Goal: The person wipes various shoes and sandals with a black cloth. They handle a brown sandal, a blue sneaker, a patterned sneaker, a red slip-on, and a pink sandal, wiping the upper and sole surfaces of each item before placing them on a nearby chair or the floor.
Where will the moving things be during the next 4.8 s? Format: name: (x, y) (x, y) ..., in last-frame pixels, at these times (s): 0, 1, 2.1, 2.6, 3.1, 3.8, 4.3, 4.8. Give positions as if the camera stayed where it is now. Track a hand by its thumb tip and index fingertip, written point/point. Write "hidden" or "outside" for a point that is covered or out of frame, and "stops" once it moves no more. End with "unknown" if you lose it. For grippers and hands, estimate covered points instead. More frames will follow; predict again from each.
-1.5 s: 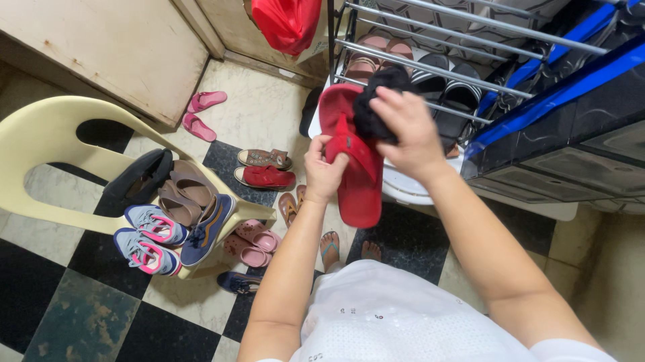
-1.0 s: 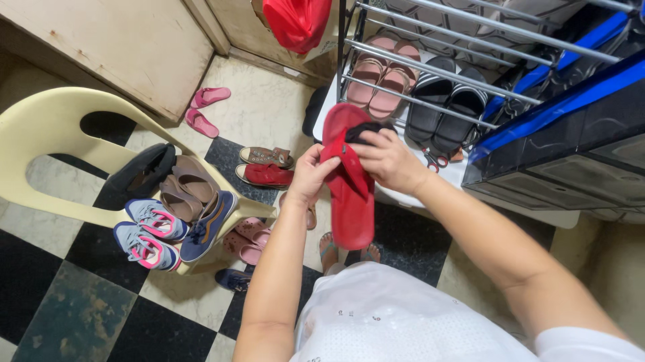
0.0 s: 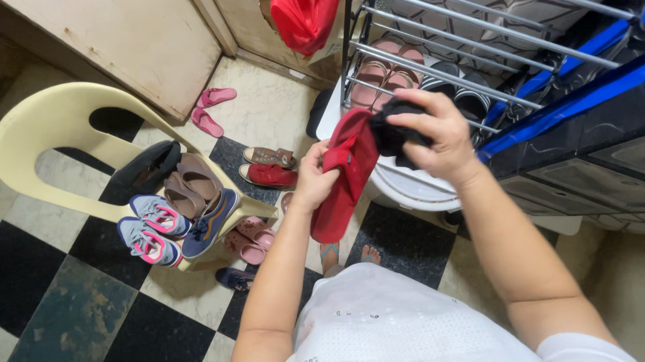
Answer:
red flip-flop: (345, 174) (351, 191) (304, 149) (308, 154) (301, 135) (305, 204) (275, 184) (275, 146)
black cloth: (397, 129) (358, 119) (380, 154) (371, 153) (339, 153) (376, 205) (352, 223) (365, 194)
left hand: (339, 168)/(337, 156) (346, 165)/(345, 155) (294, 139)/(285, 137) (301, 145)/(289, 138) (289, 133)/(281, 123) (291, 202)/(285, 198) (263, 178)/(243, 186) (355, 177)/(358, 175)
right hand: (413, 141)/(398, 120) (365, 161)/(343, 144) (385, 157)/(371, 133) (382, 173)/(367, 156) (353, 188)/(336, 158) (385, 194)/(378, 180) (358, 219)/(349, 205) (368, 192)/(376, 177)

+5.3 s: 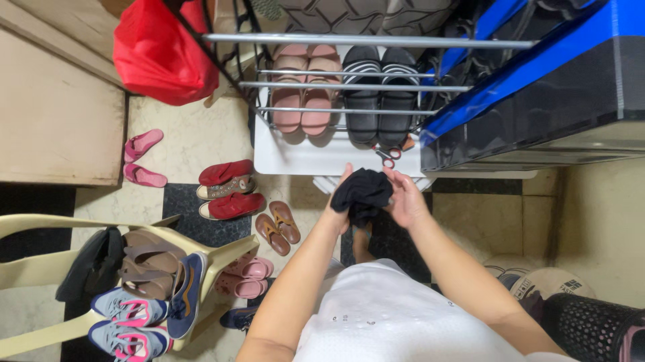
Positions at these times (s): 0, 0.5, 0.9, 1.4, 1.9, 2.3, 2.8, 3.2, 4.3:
black cloth: (362, 194) (374, 199) (384, 195) (401, 195) (394, 200) (399, 198) (393, 178) (375, 127) (270, 163)
pink two-strap sandal: (289, 89) (289, 89) (289, 89) (288, 73) (287, 99) (285, 101) (272, 159) (271, 197) (167, 316)
left hand: (347, 169)/(372, 178) (373, 168)/(365, 173) (372, 157)/(372, 154) (320, 114)/(311, 96) (307, 141)/(311, 135) (295, 121)/(280, 111) (279, 180)/(275, 165) (260, 189)/(282, 157) (239, 297)/(230, 252)
right hand: (398, 175)/(384, 170) (389, 174)/(365, 185) (390, 169)/(374, 167) (415, 177)/(398, 171) (405, 182)/(386, 185) (408, 182)/(391, 185) (401, 166)/(386, 169) (388, 129)/(364, 102) (275, 167)/(251, 159)

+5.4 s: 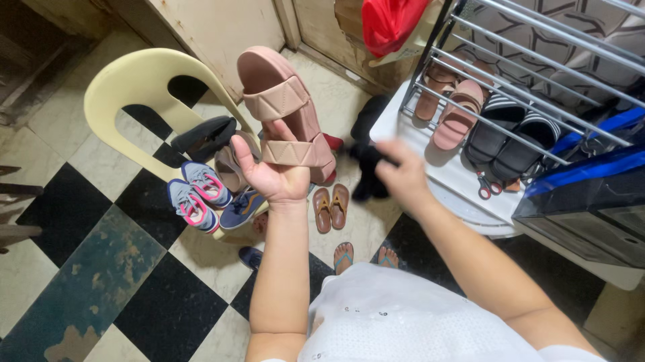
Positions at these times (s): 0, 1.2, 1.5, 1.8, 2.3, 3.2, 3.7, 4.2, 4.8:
black cloth: (369, 169) (366, 210) (375, 206) (378, 203) (411, 174) (390, 202) (329, 250) (276, 256) (301, 249)
pink two-strap sandal: (286, 114) (348, 129) (362, 129) (381, 125) (324, 147) (298, 160) (273, 199) (196, 215) (170, 194)
left hand: (234, 140)/(259, 113) (290, 132)/(323, 107) (328, 146)/(344, 125) (339, 168)/(343, 137) (324, 171)/(336, 140) (308, 174)/(304, 154) (278, 220)/(294, 222) (228, 245)/(228, 245) (201, 219)/(199, 218)
right hand: (378, 166)/(373, 147) (380, 171)/(353, 167) (396, 172)/(371, 152) (425, 178)/(382, 151) (416, 160)/(403, 155) (387, 182)/(376, 175) (316, 223)/(313, 232) (264, 241)/(265, 246) (293, 230)/(295, 235)

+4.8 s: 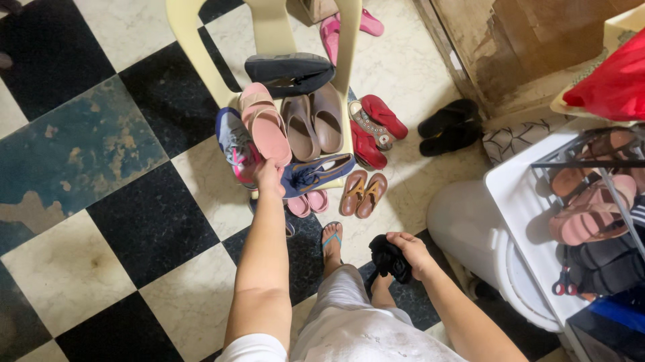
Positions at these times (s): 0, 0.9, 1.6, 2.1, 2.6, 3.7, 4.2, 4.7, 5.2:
black cloth: (390, 258) (514, 269) (619, 320) (564, 275) (565, 300) (641, 234) outside (640, 234) outside
pink two-strap sandal: (265, 126) (317, 130) stops
pink two-strap sandal: (597, 212) (597, 212) (596, 216) (636, 244) outside (634, 296) (636, 280) (601, 267) (622, 299)
left hand: (275, 159)/(272, 156) (498, 215)/(487, 194) (537, 231)/(533, 225) (587, 288)/(590, 244) (580, 296)/(598, 248) (553, 282)/(578, 257) (539, 285)/(532, 245) (524, 274)/(519, 231) (546, 291)/(547, 254)
right hand: (390, 235)/(385, 237) (546, 261)/(532, 254) outside/(643, 319) (584, 249)/(574, 236) (577, 281)/(573, 259) outside outside outside outside

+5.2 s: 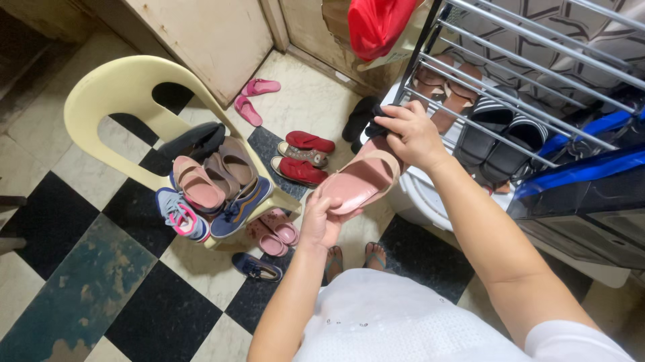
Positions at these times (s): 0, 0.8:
black cloth: (381, 125) (352, 218)
pink two-strap sandal: (361, 178) (316, 153)
left hand: (334, 202)/(335, 179) (310, 182)/(330, 171)
right hand: (391, 137)/(379, 120) (360, 213)/(345, 198)

